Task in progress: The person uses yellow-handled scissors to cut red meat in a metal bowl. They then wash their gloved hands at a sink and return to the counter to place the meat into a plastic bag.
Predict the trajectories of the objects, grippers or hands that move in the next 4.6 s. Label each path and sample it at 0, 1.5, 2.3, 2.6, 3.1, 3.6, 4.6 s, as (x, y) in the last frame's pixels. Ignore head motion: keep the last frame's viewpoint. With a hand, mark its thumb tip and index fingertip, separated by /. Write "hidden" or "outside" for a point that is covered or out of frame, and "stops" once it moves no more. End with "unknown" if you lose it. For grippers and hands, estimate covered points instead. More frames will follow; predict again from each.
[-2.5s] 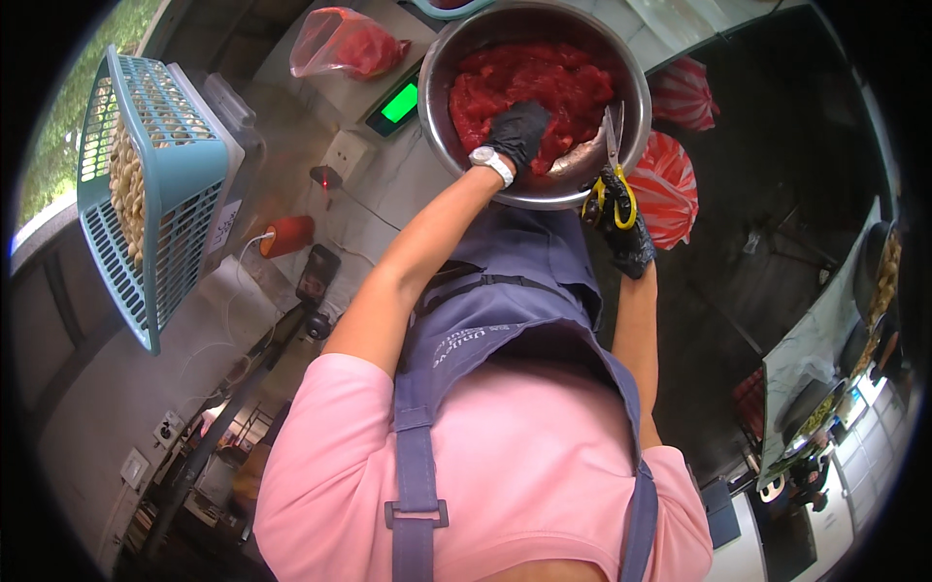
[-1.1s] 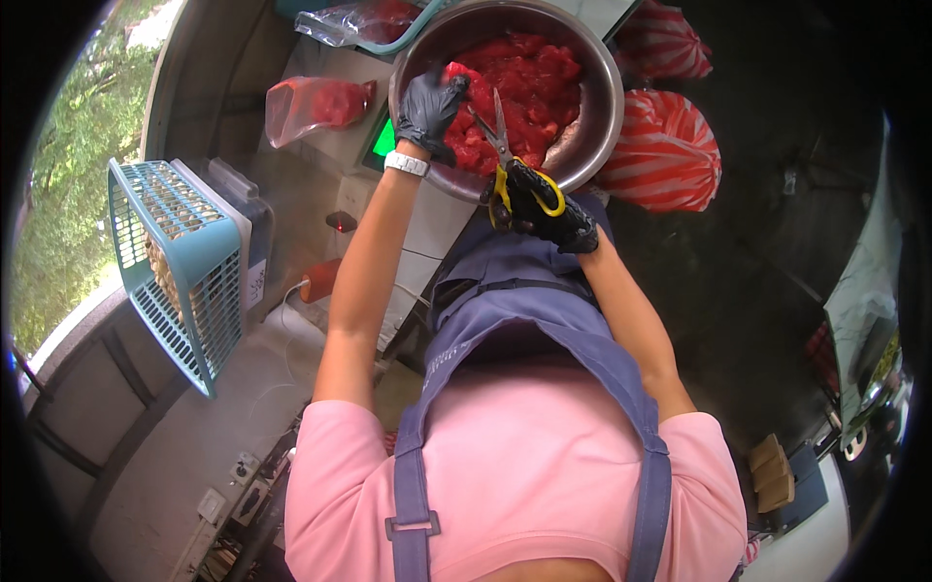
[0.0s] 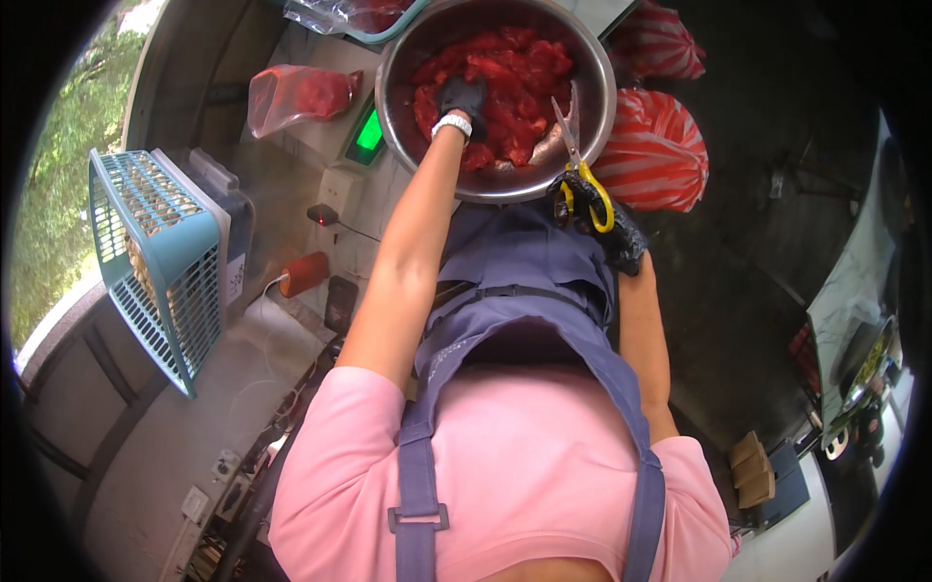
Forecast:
yellow-handled scissors: (577, 163) (500, 133) (498, 134) (503, 137) (490, 130) (489, 126) (542, 125)
piece of red meat: hidden (479, 96) (477, 107) (471, 105) (469, 108) (472, 98) (259, 83)
left hand: (487, 80)/(463, 82) (485, 99)/(475, 83) (484, 112)/(476, 89) (470, 104)/(462, 80) (468, 110)/(467, 87) (466, 112)/(470, 87) (251, 90)/(248, 75)
right hand: (579, 176)/(565, 187) (499, 185)/(487, 138) (502, 181)/(483, 144) (499, 154)/(484, 152) (495, 157)/(473, 142) (490, 152)/(471, 143) (539, 137)/(526, 154)

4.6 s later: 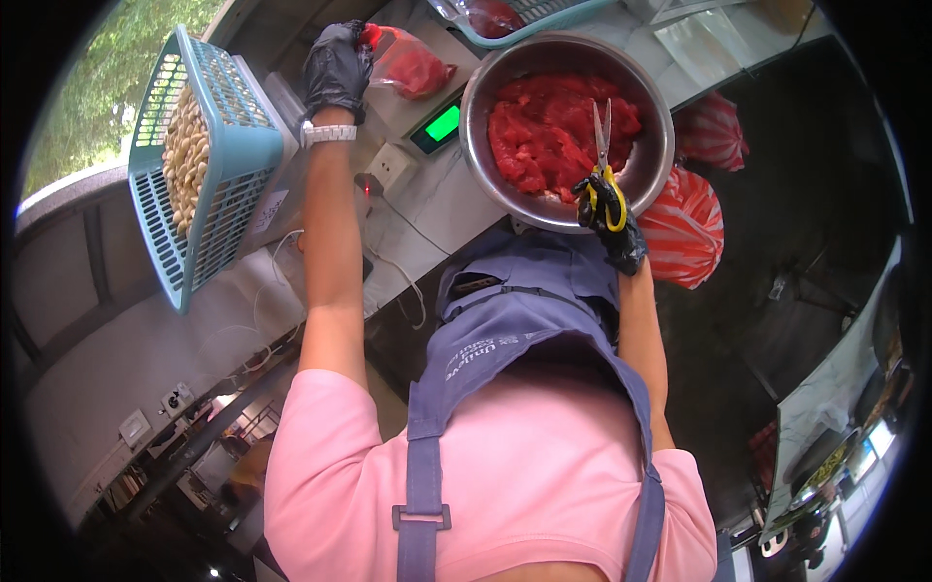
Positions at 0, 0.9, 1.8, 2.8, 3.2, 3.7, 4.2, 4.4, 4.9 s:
yellow-handled scissors: (604, 170) (588, 170) (599, 176) (593, 170) (582, 165) (591, 182) stops
left hand: (363, 39)/(366, 24) (351, 39)/(349, 25) (331, 70)/(316, 62) (478, 124)/(499, 120) (527, 108)/(545, 102) (542, 97)/(559, 92) (509, 125)/(573, 117) (512, 169)/(586, 149) (474, 280)/(502, 275)
right hand: (599, 179)/(582, 191) (590, 183)/(574, 191) (599, 190)/(582, 197) (603, 180)/(621, 164) (598, 172)/(602, 173) (610, 192)/(615, 188) (736, 334)/(737, 320) (740, 354)/(736, 340) (685, 307)/(678, 292)

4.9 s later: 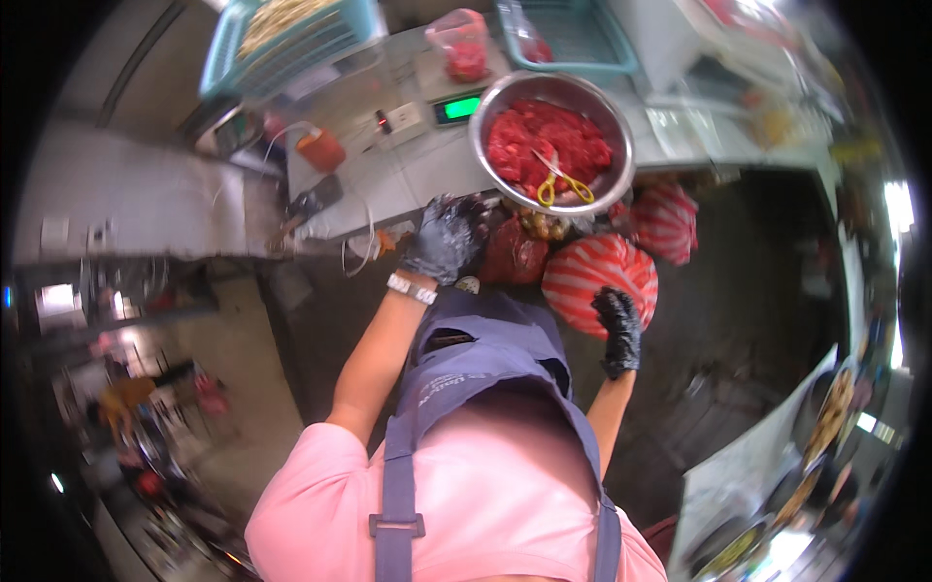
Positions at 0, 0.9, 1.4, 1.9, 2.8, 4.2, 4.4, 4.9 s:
left hand: (445, 200)/(472, 199) (285, 486)/(276, 479) (231, 479)/(223, 471) (199, 481)/(197, 473) (195, 430)/(193, 427) (115, 343)/(115, 339) (103, 333)/(104, 328) (93, 314)/(94, 308)
right hand: (614, 302)/(609, 293) (287, 359)/(286, 359) (200, 355)/(194, 360) (126, 374)/(132, 392) (136, 351)/(138, 353) (103, 317)/(101, 316) (97, 305)/(96, 303) (84, 277)/(84, 274)

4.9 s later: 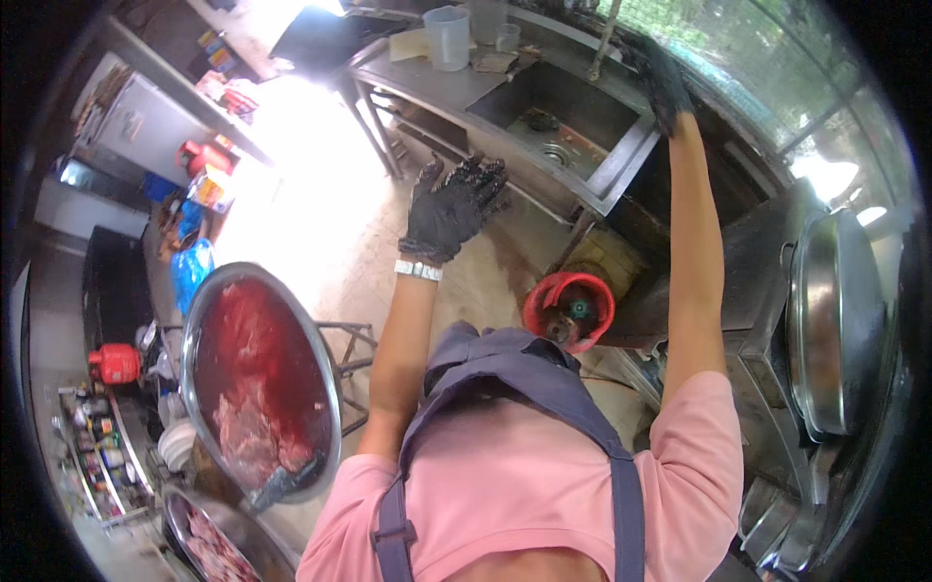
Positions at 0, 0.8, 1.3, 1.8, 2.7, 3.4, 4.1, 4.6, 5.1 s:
metal faucet handle: hidden outside (632, 3) (628, 24) (628, 24) hidden hidden hidden hidden
left hand: (440, 163)/(488, 156) (573, 80)/(584, 72) (586, 75)/(599, 72) (574, 80)/(580, 83) (571, 90)/(583, 96) (569, 113)/(576, 116) (574, 98)/(582, 91) (573, 75)/(584, 82) (575, 102)/(586, 108)
right hand: (641, 45)/(628, 35) outside (640, 9)/(640, 2) (566, 93)/(565, 93) (558, 105)/(562, 101) (558, 105)/(563, 102) (586, 107)/(591, 104) (576, 87)/(570, 85) (570, 106)/(573, 103)

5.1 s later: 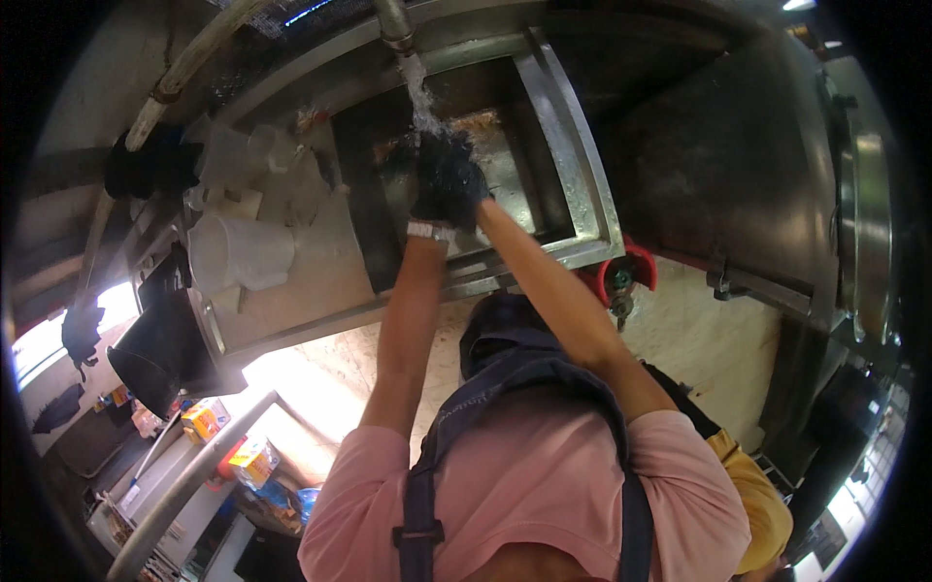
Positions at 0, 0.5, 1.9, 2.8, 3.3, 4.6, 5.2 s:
left hand: (447, 154)/(461, 140) (408, 139)/(428, 136) (459, 163)/(458, 147) (389, 148)/(412, 127) (390, 126)/(406, 112) (411, 133)/(423, 117) (447, 134)/(444, 118)
right hand: (436, 154)/(427, 139) (416, 165)/(411, 145) (426, 140)/(420, 128) (402, 142)/(400, 130) (403, 186)/(399, 157) (420, 135)/(420, 119) (415, 158)/(409, 136)

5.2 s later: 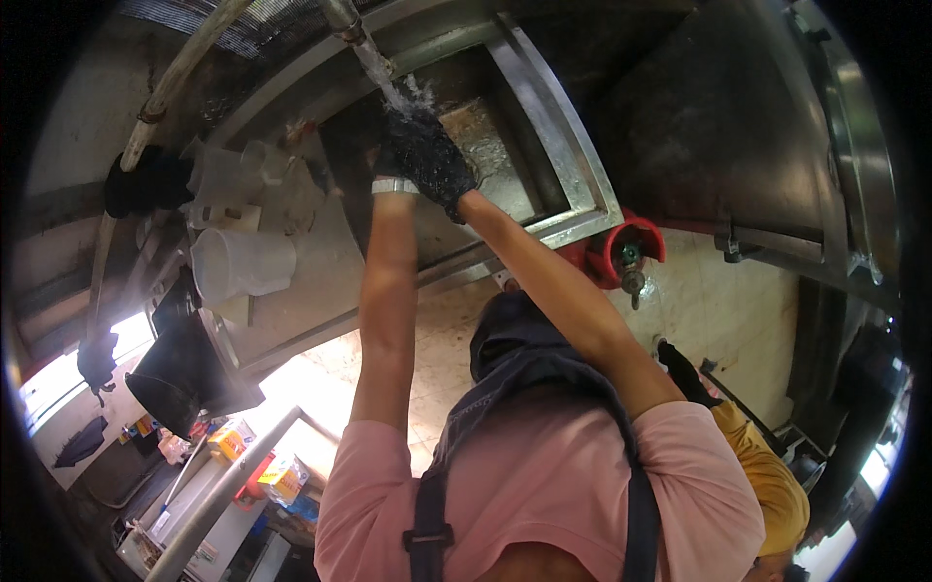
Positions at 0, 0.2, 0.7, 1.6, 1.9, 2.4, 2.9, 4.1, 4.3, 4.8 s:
left hand: (428, 122)/(424, 108) (410, 121)/(406, 113) (412, 130)/(411, 126) (430, 121)/(434, 104) (415, 111)/(413, 106) (408, 118)/(407, 105) (423, 137)/(417, 117) (367, 124)/(375, 109) (364, 117)/(378, 105) outside
right hand: (399, 149)/(391, 129) (405, 163)/(397, 147) (441, 123)/(441, 122) (400, 131)/(384, 119) (401, 131)/(386, 125) (407, 118)/(411, 111) (400, 122)/(399, 103) (420, 112)/(420, 98) (481, 121)/(472, 106) (609, 203)/(608, 190)

